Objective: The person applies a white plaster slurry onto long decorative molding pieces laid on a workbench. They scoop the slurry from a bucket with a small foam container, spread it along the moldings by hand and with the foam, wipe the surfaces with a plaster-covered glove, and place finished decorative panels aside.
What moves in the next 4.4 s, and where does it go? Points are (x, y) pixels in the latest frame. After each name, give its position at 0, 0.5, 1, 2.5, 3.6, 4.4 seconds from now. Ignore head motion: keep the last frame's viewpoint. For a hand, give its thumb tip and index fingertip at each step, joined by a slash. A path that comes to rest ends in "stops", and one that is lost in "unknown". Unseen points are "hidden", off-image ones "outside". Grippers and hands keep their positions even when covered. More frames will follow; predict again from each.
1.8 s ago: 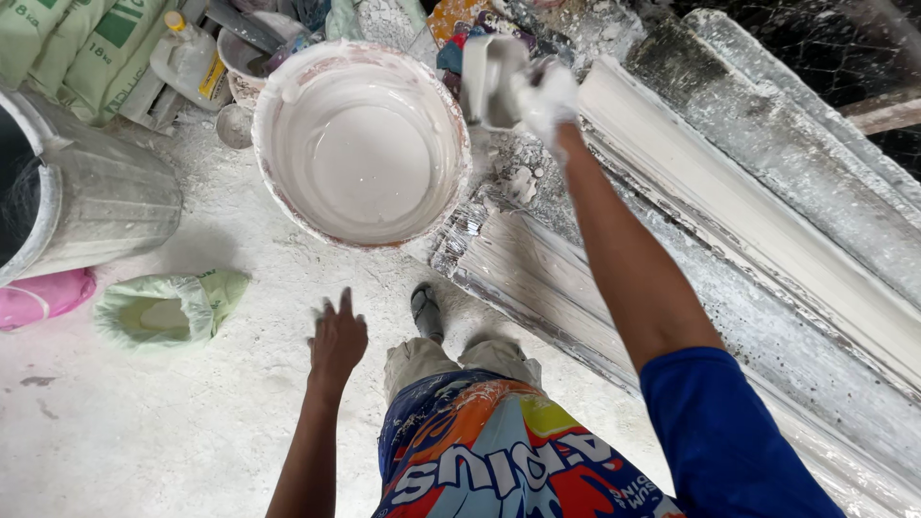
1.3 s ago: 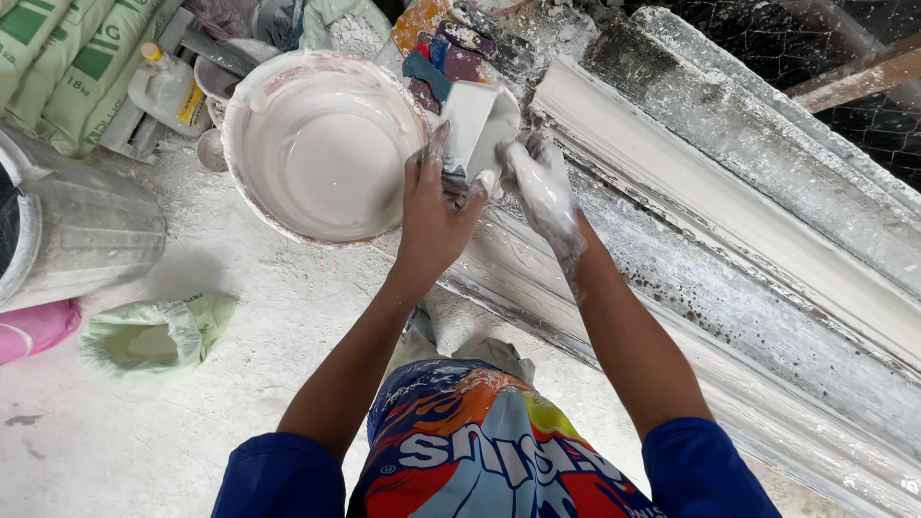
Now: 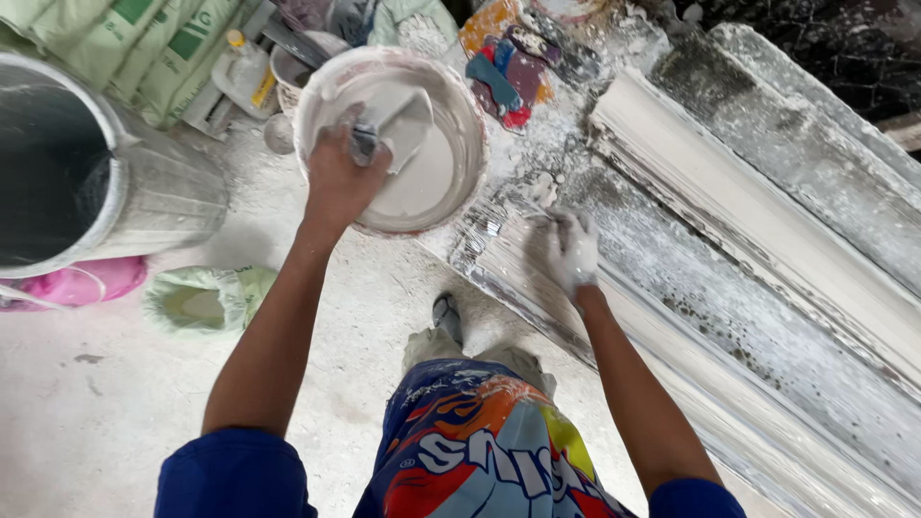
small white plaster scoop: (394, 127) (400, 139) (393, 182) (514, 224) (720, 368) outside
left hand: (385, 150)/(363, 108) (381, 172)/(389, 144) (393, 177)/(399, 163) (488, 223)/(496, 210) (711, 355)/(723, 337) outside
right hand: (554, 229)/(555, 211) (573, 251)/(570, 248) (595, 279)/(592, 274) (695, 438)/(691, 433) outside outside

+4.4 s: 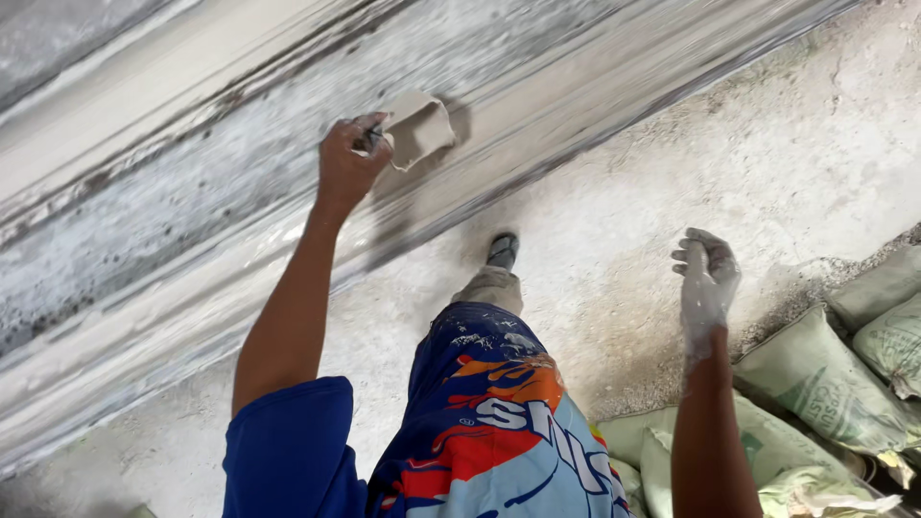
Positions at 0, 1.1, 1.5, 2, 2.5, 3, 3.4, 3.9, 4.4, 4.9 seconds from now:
small white plaster scoop: (416, 132) outside outside outside (421, 192) (136, 355) outside outside outside outside
left hand: (388, 139)/(382, 108) outside outside (751, 31)/(723, 8) (439, 199)/(402, 195) (184, 347)/(132, 358) outside outside outside outside
right hand: (693, 243)/(690, 233) outside outside outside (623, 64)/(614, 65) (397, 174)/(393, 173) (187, 268)/(181, 266) (42, 349)/(40, 344) (20, 371)/(19, 363) (32, 373)/(36, 354)

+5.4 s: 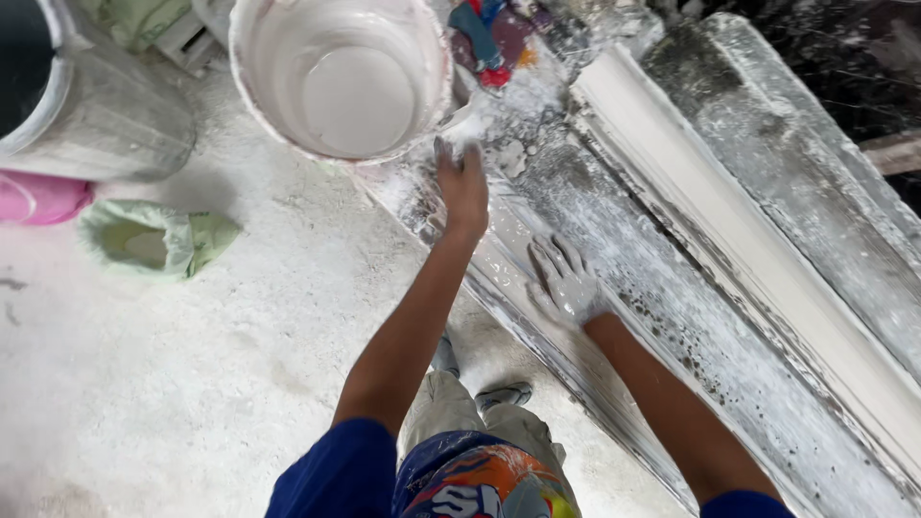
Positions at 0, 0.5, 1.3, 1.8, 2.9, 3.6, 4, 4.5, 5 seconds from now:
left hand: (465, 126)/(427, 121) (335, 330)/(291, 321) (404, 346)/(357, 329) (537, 469)/(502, 466) outside outside outside outside outside
right hand: (530, 285)/(536, 243) (476, 223)/(471, 186) (500, 243)/(491, 199) (625, 380)/(616, 343) outside outside outside outside outside

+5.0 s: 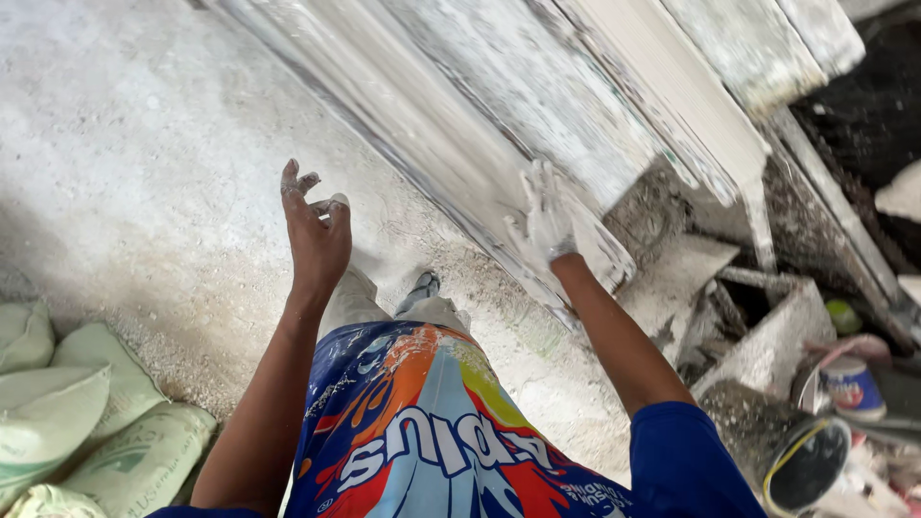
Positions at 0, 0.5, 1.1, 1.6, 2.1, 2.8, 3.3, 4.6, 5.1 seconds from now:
left hand: (338, 200)/(290, 162) (161, 117)/(104, 90) outside outside outside outside outside outside outside
right hand: (510, 217)/(531, 170) (336, 79)/(349, 8) outside outside outside outside outside outside outside

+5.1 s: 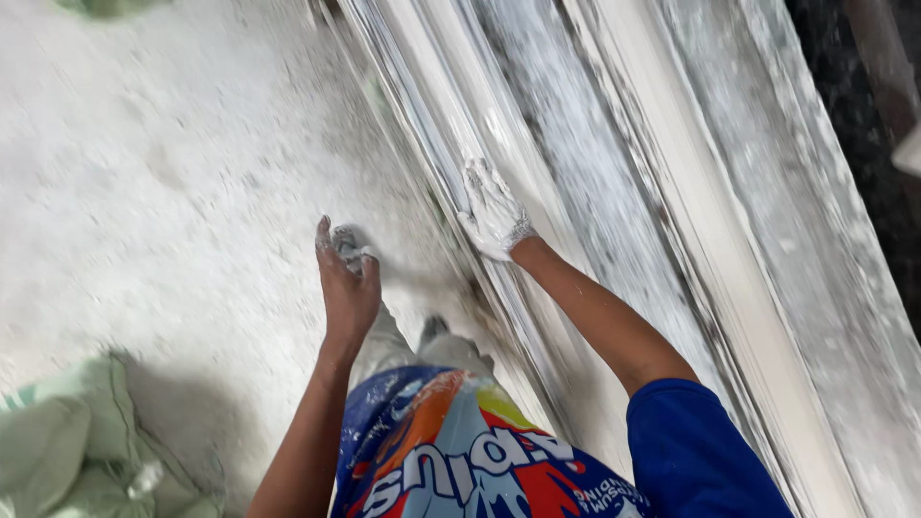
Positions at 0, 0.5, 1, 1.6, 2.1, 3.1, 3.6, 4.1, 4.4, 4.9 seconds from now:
long plaster-coated cornice mold: (525, 259) (525, 259) (525, 259) (525, 259) (525, 259) (525, 259) (525, 259) (525, 259) outside outside
left hand: (365, 252)/(321, 216) (446, 457)/(406, 429) outside outside outside outside outside outside outside outside
right hand: (461, 215)/(469, 166) (565, 413)/(573, 370) outside outside outside outside outside outside outside outside

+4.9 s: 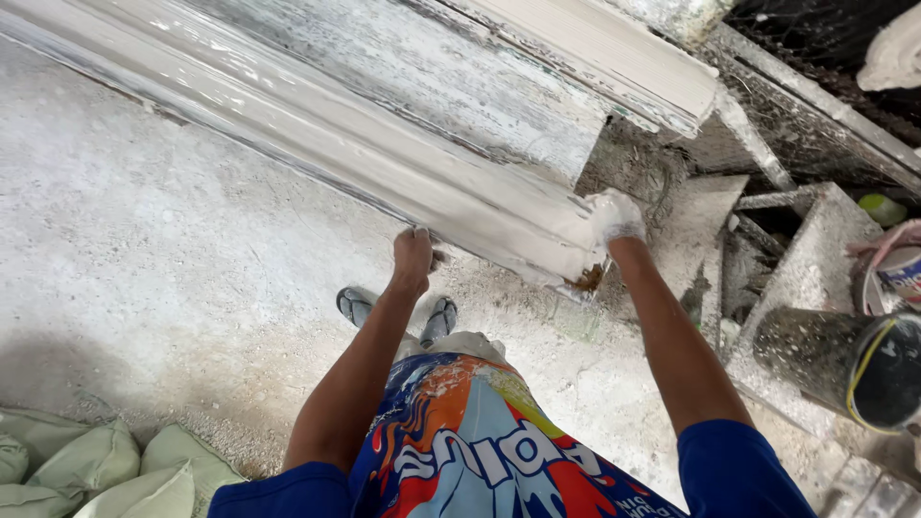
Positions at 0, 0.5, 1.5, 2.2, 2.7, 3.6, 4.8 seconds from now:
long plaster-coated cornice mold: (324, 137) (323, 137) (218, 87) (121, 36) outside outside outside
left hand: (425, 222)/(441, 229) (427, 218)/(440, 229) (188, 148)/(195, 140) (114, 60)/(133, 72) (94, 77)/(104, 98) outside outside
right hand: (594, 206)/(586, 203) (595, 209)/(595, 209) (326, 57)/(348, 66) (318, 8)/(338, 19) outside outside outside

